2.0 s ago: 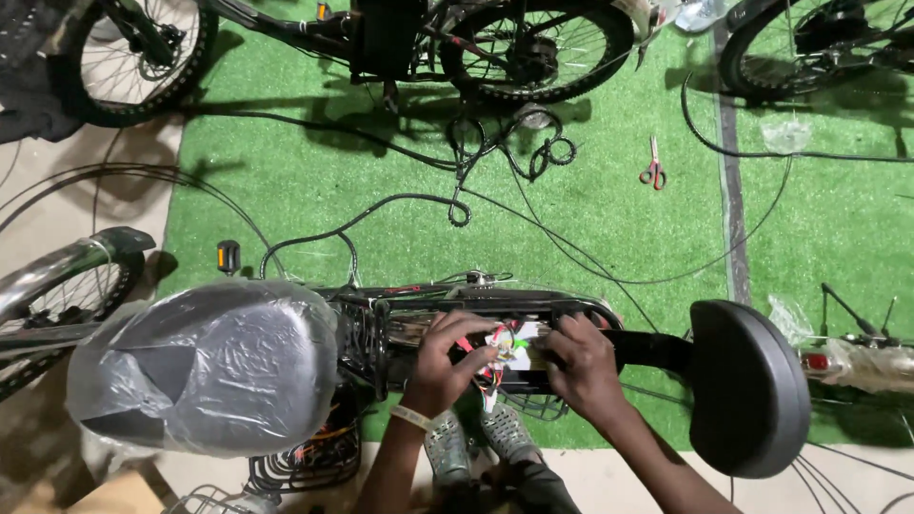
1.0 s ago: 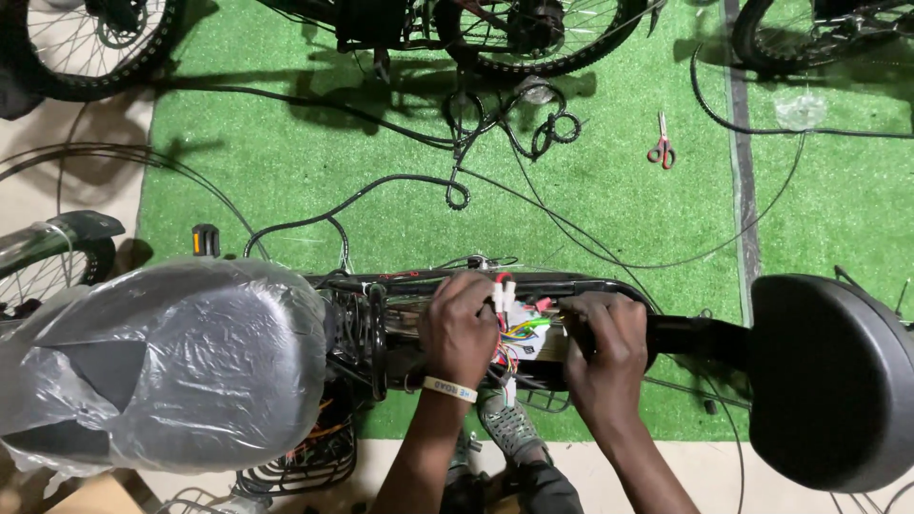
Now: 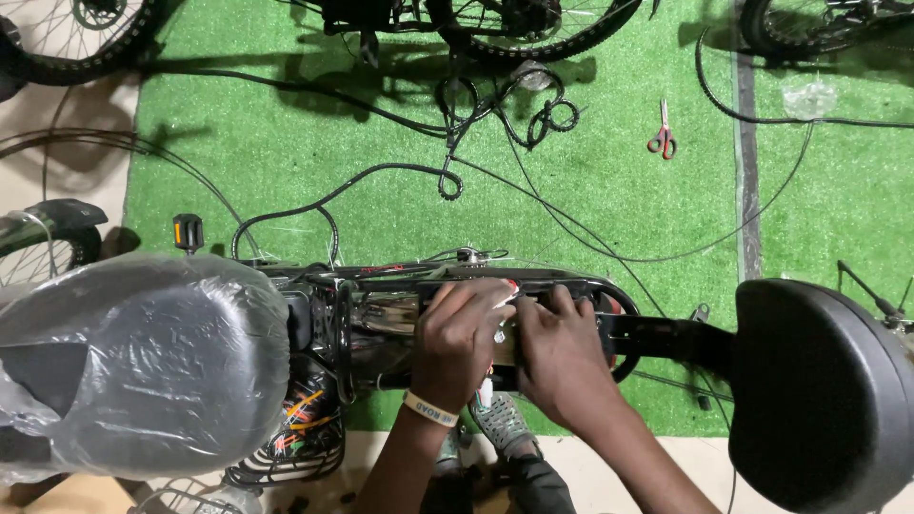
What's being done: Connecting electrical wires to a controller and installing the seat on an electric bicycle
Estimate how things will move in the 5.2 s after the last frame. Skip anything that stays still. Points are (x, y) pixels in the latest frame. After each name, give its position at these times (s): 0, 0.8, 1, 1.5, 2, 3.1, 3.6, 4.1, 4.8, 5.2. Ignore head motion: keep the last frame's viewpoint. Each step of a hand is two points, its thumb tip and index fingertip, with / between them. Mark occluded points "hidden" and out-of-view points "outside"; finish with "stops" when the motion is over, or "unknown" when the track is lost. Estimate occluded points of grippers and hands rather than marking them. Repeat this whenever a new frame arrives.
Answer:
silver controller box: (510, 340) (525, 340) (530, 341) (524, 341) (523, 334) (507, 333) (510, 333) (513, 322) (506, 336) (494, 332)
bundle of coloured wires with connectors: (498, 331) (499, 343) (509, 341) (493, 344) (483, 341) (476, 323) (463, 336) (466, 339) (442, 363) (445, 361)
left hand: (506, 303)/(513, 290) (531, 371)/(499, 302) (530, 381)/(521, 312) (524, 382)/(493, 296) (482, 387)/(473, 371) (487, 347)/(463, 307) (448, 357)/(421, 345) (470, 349)/(459, 330) (433, 366)/(437, 330) (468, 358)/(439, 320)
right hand: (520, 362)/(524, 317) (559, 371)/(550, 340) (542, 369)/(559, 348) (549, 392)/(550, 378) (519, 383)/(518, 372) (529, 381)/(516, 308) (499, 363)/(497, 312) (517, 353)/(580, 283) (487, 357)/(502, 312) (480, 340)/(500, 322)

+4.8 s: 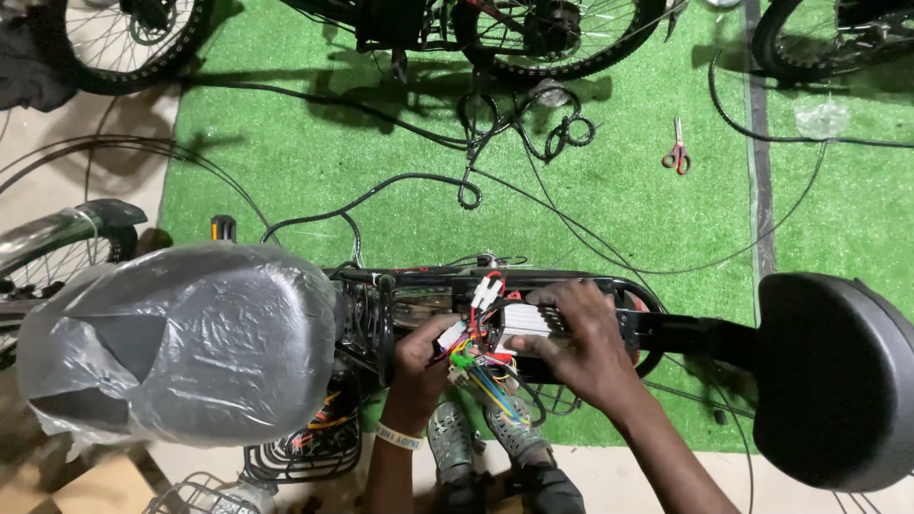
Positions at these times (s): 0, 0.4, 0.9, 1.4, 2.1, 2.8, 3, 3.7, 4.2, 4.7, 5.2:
silver controller box: (534, 326) (523, 320) (536, 321) (562, 352) (648, 389) (575, 374) (623, 376) (548, 307) (533, 311) (533, 306) (543, 305)
bundle of coloured wires with connectors: (473, 350) (479, 344) (459, 328) (472, 331) (560, 311) (518, 319) (520, 341) (480, 326) (475, 316) (484, 319) (515, 317)
left hand: (466, 351)/(467, 320) (500, 342)/(473, 307) (462, 306)/(441, 306) (493, 308)/(468, 281) (572, 380)/(510, 322) (520, 329)/(529, 277) (516, 357)/(527, 316) (500, 382)/(497, 355) (482, 329)/(446, 283) (530, 324)/(484, 296) (515, 332)/(512, 280)
right hand: (516, 344)/(530, 303) (510, 327)/(529, 311) (557, 323)/(570, 304) (567, 351)/(581, 335) (685, 396)/(634, 385) (581, 373)/(581, 349) (647, 363)/(645, 346) (578, 275)/(578, 275) (545, 311)/(575, 291) (556, 331)/(575, 302) (584, 329)/(586, 320)

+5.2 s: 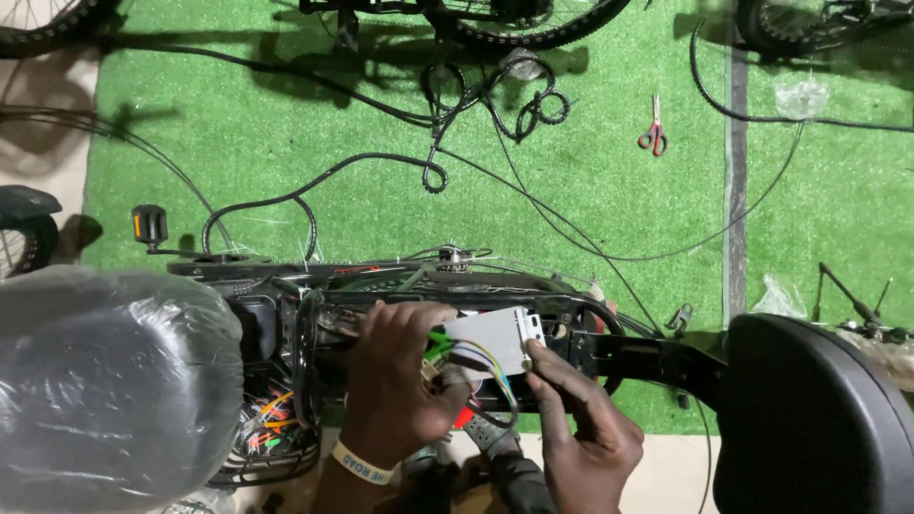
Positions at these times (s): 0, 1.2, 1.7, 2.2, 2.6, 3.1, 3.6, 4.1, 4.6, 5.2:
bundle of coloured wires with connectors: (454, 360) (442, 384) (454, 403) (437, 393) (447, 385) (451, 381) (445, 380) (450, 388) (444, 379) (436, 377)
left hand: (456, 376)/(451, 317) (415, 390)/(415, 354) (402, 394)/(430, 383) (424, 414)/(392, 374) (450, 413)/(402, 363) (479, 404)/(421, 342) (435, 419)/(448, 427) (443, 410)/(443, 375) (456, 407)/(456, 410) (453, 396)/(448, 384)
right hand: (533, 378)/(535, 368) (500, 377)/(509, 332) (563, 379)/(534, 371) (486, 394)/(481, 382) (500, 395)/(494, 389) (524, 406)/(519, 388) (496, 398)/(506, 377) (536, 393)/(534, 378) (516, 392)/(517, 372) (518, 396)/(503, 370)

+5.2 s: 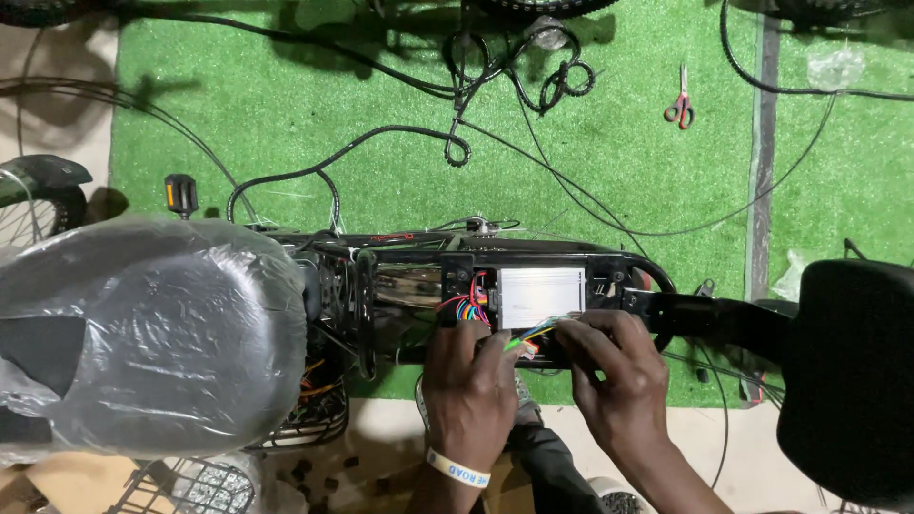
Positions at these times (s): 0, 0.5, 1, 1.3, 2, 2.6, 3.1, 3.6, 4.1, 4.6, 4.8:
bundle of coloured wires with connectors: (493, 328) (482, 320) (476, 308) (479, 325) (510, 339) (485, 340) (468, 321) (489, 336) (488, 320) (490, 309) (501, 306)
left hand: (510, 347)/(506, 335) (495, 342)/(490, 344) (513, 329)/(489, 355) (495, 326)/(476, 306) (511, 291)/(508, 245) (495, 291)/(485, 247) (470, 288)/(466, 271) (486, 299)/(476, 292) (474, 308)/(474, 294) (496, 320)/(483, 310) (498, 318)/(490, 304)
right hand: (574, 346)/(561, 321) (537, 403)/(543, 341) (544, 327)/(549, 272) (530, 329)/(532, 272) (538, 367)/(540, 309) (549, 392)/(543, 305) (522, 375)/(511, 280) (515, 334)/(507, 296) (500, 315)/(504, 284) (509, 334)/(511, 284) (513, 329)/(511, 280)

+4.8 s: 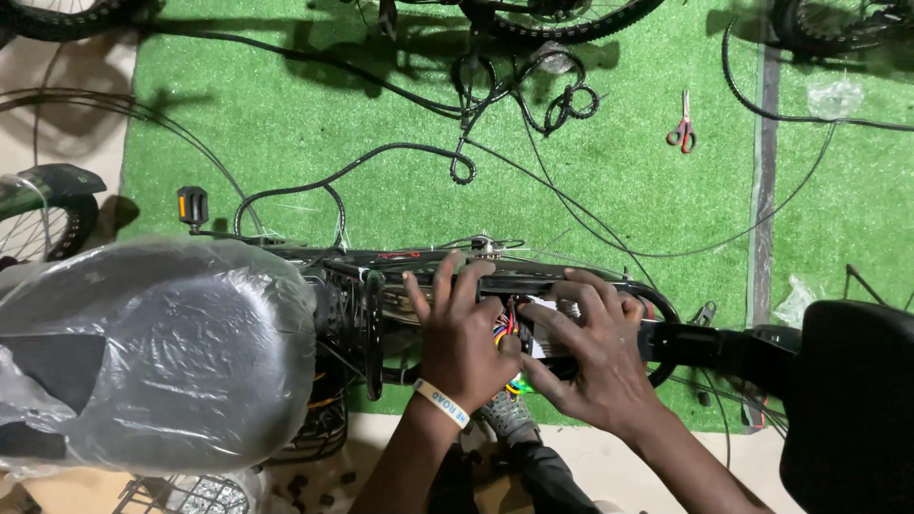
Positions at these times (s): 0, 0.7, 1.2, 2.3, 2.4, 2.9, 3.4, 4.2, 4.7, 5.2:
bundle of coloured wires with connectors: (508, 334) (502, 351) (503, 357) (497, 341) (495, 335) (492, 336) (495, 338) (500, 320) (513, 345) (516, 357)
left hand: (506, 345)/(498, 332) (478, 315)/(487, 324) (485, 379)/(491, 370) (520, 369)/(502, 373) (514, 362)/(500, 376) (465, 364)/(469, 356) (465, 366)/(473, 340) (473, 301)/(488, 302) (498, 297)/(493, 308) (493, 316)/(493, 310)
right hand: (521, 358)/(521, 310) (520, 350)/(526, 299) (536, 356)/(540, 309) (528, 403)/(532, 369) (513, 393)/(526, 363) (484, 363)/(501, 366) (501, 370)/(498, 367) (507, 358)/(505, 370) (572, 347)/(569, 351) (591, 383)/(596, 364)

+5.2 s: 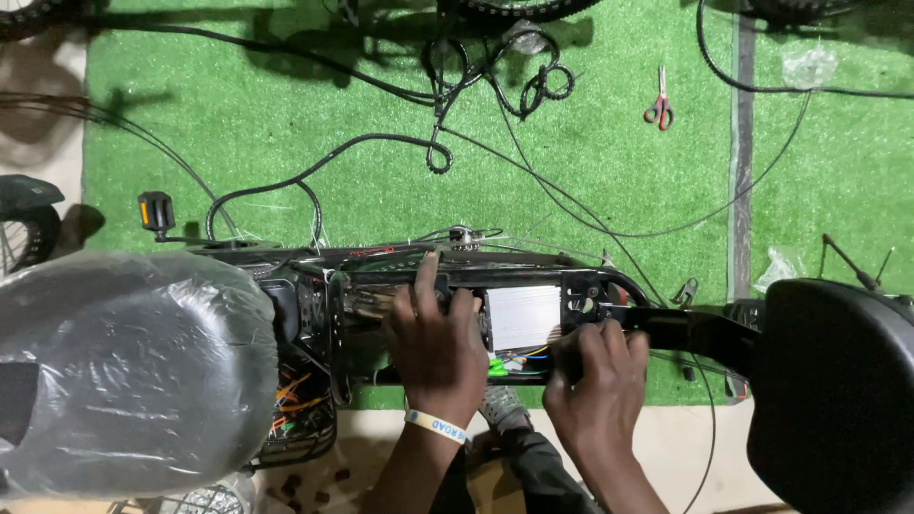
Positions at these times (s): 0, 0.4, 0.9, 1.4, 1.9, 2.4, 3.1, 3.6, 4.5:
bundle of coloured wires with connectors: (491, 354) (483, 350) (475, 337) (485, 344) (475, 345) (471, 338) (467, 334) (474, 337) (474, 337)
left hand: (466, 313)/(467, 307) (458, 303)/(464, 308) (471, 307)/(449, 285) (488, 300)/(461, 274) (464, 344)/(442, 285) (463, 369)/(438, 302) (439, 380)/(441, 322) (449, 390)/(424, 343) (476, 384)/(466, 380)
right hand: (569, 376)/(572, 356) (566, 351)/(553, 340) (501, 314)/(507, 312) (511, 340)/(506, 315) (554, 334)/(564, 319) (518, 366)/(535, 372) (481, 451)/(505, 365) (496, 442)/(516, 376) (538, 477)/(533, 391)

